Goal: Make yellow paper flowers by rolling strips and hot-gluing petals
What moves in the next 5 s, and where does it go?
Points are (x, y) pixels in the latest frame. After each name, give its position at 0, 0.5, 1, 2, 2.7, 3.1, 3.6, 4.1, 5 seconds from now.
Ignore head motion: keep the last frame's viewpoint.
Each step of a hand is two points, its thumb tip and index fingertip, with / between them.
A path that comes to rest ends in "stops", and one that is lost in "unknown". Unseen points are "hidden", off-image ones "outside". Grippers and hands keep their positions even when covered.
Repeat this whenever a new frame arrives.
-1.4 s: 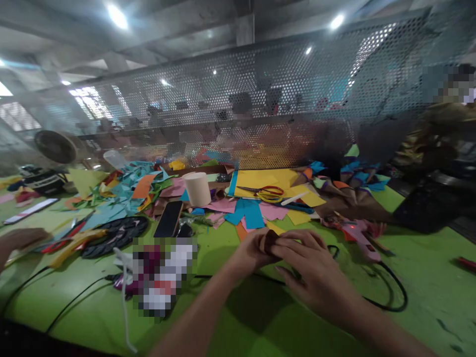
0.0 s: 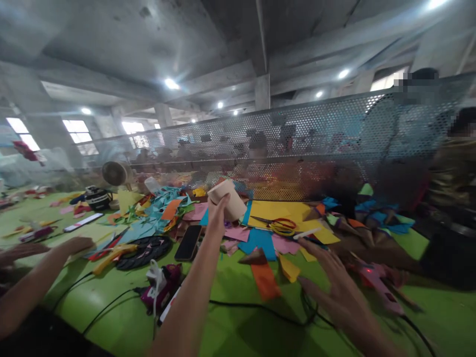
beige tissue roll: (228, 200) (281, 257) (274, 261) (217, 214) stops
beige tissue sheet: hidden (302, 232) (319, 241) (330, 270) (322, 254) (306, 261) (295, 262) (290, 268) (289, 255)
left hand: (227, 195)/(220, 194) (261, 234)/(281, 236) (258, 240)/(273, 243) (224, 217)/(207, 209) (309, 261)/(301, 255) (290, 255)/(281, 233) (284, 252)/(280, 252) (272, 256)/(274, 256) (270, 256)/(276, 253)
right hand: (301, 273)/(301, 242) (306, 237)/(293, 231) (320, 214)/(315, 233) (328, 239)/(319, 237) (337, 226)/(320, 222) (317, 254)/(314, 243) (306, 254)/(304, 250) (309, 262)/(306, 259) (308, 257)/(305, 247)

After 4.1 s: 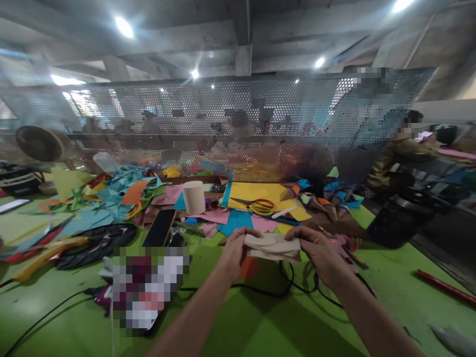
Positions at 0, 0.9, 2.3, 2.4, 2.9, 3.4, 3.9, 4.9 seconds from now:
brown paper cone: hidden hidden (246, 234) (252, 237) (262, 242) (266, 248) (269, 251) (260, 244)
beige tissue sheet: (272, 247) (272, 234) (293, 233) (295, 233) (280, 248) (279, 253) (273, 250) (258, 244)
left hand: (255, 237)/(257, 236) (253, 237)/(259, 233) (258, 238)/(255, 230) (264, 241)/(259, 237) (273, 248)/(269, 243) (279, 263)/(269, 253) (293, 275)/(272, 256) (282, 263)/(265, 246)
right hand: (290, 239)/(288, 237) (290, 235)/(288, 226) unknown

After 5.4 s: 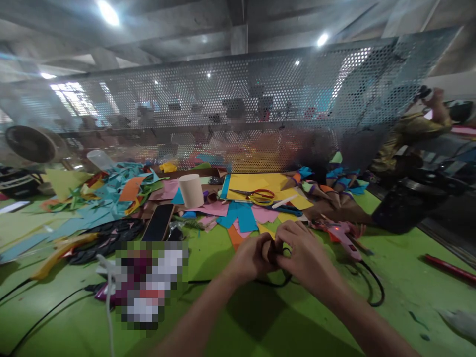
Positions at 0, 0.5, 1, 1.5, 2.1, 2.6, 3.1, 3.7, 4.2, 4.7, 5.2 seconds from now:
brown paper cone: (271, 251) (261, 239) (258, 236) (258, 236) (255, 234) (254, 238) (253, 240) (252, 238) (253, 237) (253, 237) (244, 230)
beige tissue sheet: (259, 236) (261, 236) (258, 233) hidden hidden hidden hidden hidden hidden hidden (244, 228)
right hand: (277, 249)/(278, 251) (274, 244)/(267, 247) (272, 246)/(265, 237) (265, 250)/(259, 235) (267, 253)/(257, 242) (272, 249)/(259, 238) (265, 257)/(257, 246) (264, 256)/(253, 240) (267, 252)/(256, 237) (266, 254)/(256, 242) (287, 230)/(279, 216)

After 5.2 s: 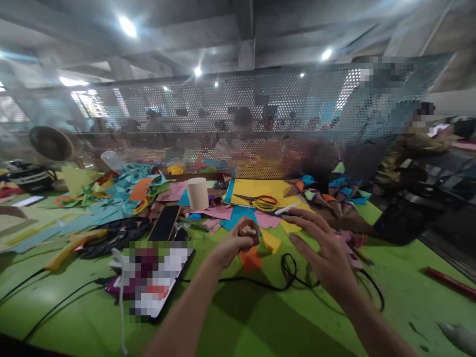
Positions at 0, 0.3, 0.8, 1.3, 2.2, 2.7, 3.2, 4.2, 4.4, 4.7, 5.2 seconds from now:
brown paper cone: (248, 233) (240, 227) (244, 225) (246, 228) (256, 235) (260, 238) (257, 230) (255, 233) (258, 235) (262, 240) (273, 247)
beige tissue sheet: (248, 231) (241, 225) (244, 222) (247, 225) (256, 233) (261, 236) (259, 234) (255, 231) (258, 235) (262, 239) hidden
yellow paper piece: (271, 241) (270, 239) (270, 232) (275, 227) (274, 239) (271, 244) (266, 237) (274, 240) (275, 243) (279, 246) (286, 232)
left hand: (259, 243)/(256, 231) (251, 235)/(249, 226) (256, 230)/(252, 224) (261, 235)/(257, 227) (272, 248)/(266, 240) (272, 251)/(268, 241) (270, 241)/(262, 231) (275, 236)/(264, 233) (278, 241)/(269, 238) (281, 247)/(273, 244) (286, 258)/(280, 244)
right hand: (290, 234)/(283, 221) (277, 247)/(273, 234) (280, 236)/(277, 237) (291, 234)/(287, 234) (292, 244)/(282, 242) (279, 244)/(275, 231) (280, 237)/(281, 236) (276, 243)/(276, 239) (279, 244)/(276, 242) (282, 249)/(276, 244) (286, 239)/(287, 232)

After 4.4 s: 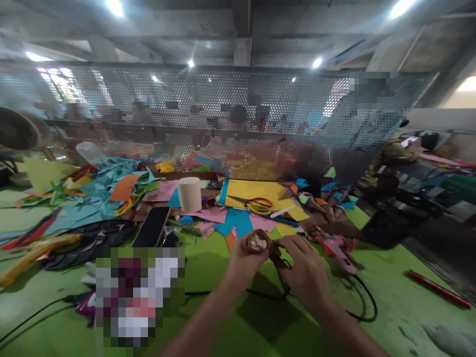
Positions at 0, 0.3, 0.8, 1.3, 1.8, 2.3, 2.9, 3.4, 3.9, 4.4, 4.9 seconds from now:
brown paper cone: (257, 243) (261, 247) (270, 254) (271, 256) (271, 255) (267, 253) (269, 260) (276, 258) (278, 256) (280, 255) (276, 255)
yellow paper piece: (276, 252) (279, 255) (288, 241) (282, 244) (282, 244) (285, 251) (281, 256) (283, 259) (278, 265) (273, 246) (268, 243)
left hand: (279, 250)/(269, 245) (281, 254)/(271, 251) (284, 266)/(277, 250) (289, 268)/(285, 250) (287, 268)/(281, 249) (283, 264)/(278, 247) (285, 274)/(283, 252) (281, 266)/(287, 247) (283, 258)/(283, 244) (274, 245)/(278, 250) (274, 246)/(277, 246)
right hand: (277, 251)/(275, 249) (280, 256)/(274, 250) (287, 247)/(287, 240) (283, 251)/(281, 247) (286, 250)/(278, 236) (290, 244)/(280, 227) (288, 248)/(279, 239) (289, 249)/(279, 241) (285, 253)/(279, 246) (284, 247)/(281, 226) (275, 258)/(275, 266)

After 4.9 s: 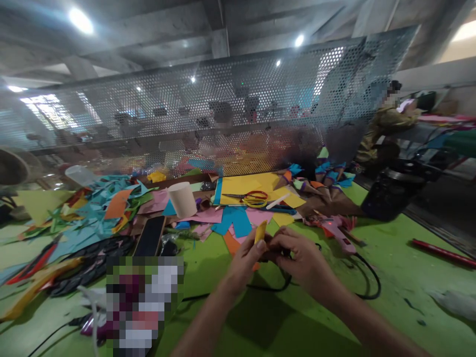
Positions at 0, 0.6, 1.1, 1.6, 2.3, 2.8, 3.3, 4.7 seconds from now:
brown paper cone: (269, 248) (266, 246) (259, 243) (264, 249) (271, 248) (267, 249) (265, 247) (258, 244)
yellow paper piece: (260, 237) (259, 242) (252, 238) (256, 239) (264, 247) (257, 238) (257, 235) (267, 247)
left hand: (265, 240)/(271, 238) (257, 237)/(265, 234) (254, 234)/(258, 235) (257, 237)/(261, 236) (273, 253)/(268, 243) (264, 240)/(264, 239) (260, 238)/(263, 238) (272, 252)/(265, 239)
right hand: (269, 251)/(269, 259) (275, 244)/(264, 245) (265, 250)/(271, 261) (275, 252)/(264, 251) (281, 247)/(268, 243) (274, 253)/(264, 254) (266, 251)/(260, 257) (273, 247)/(272, 247)

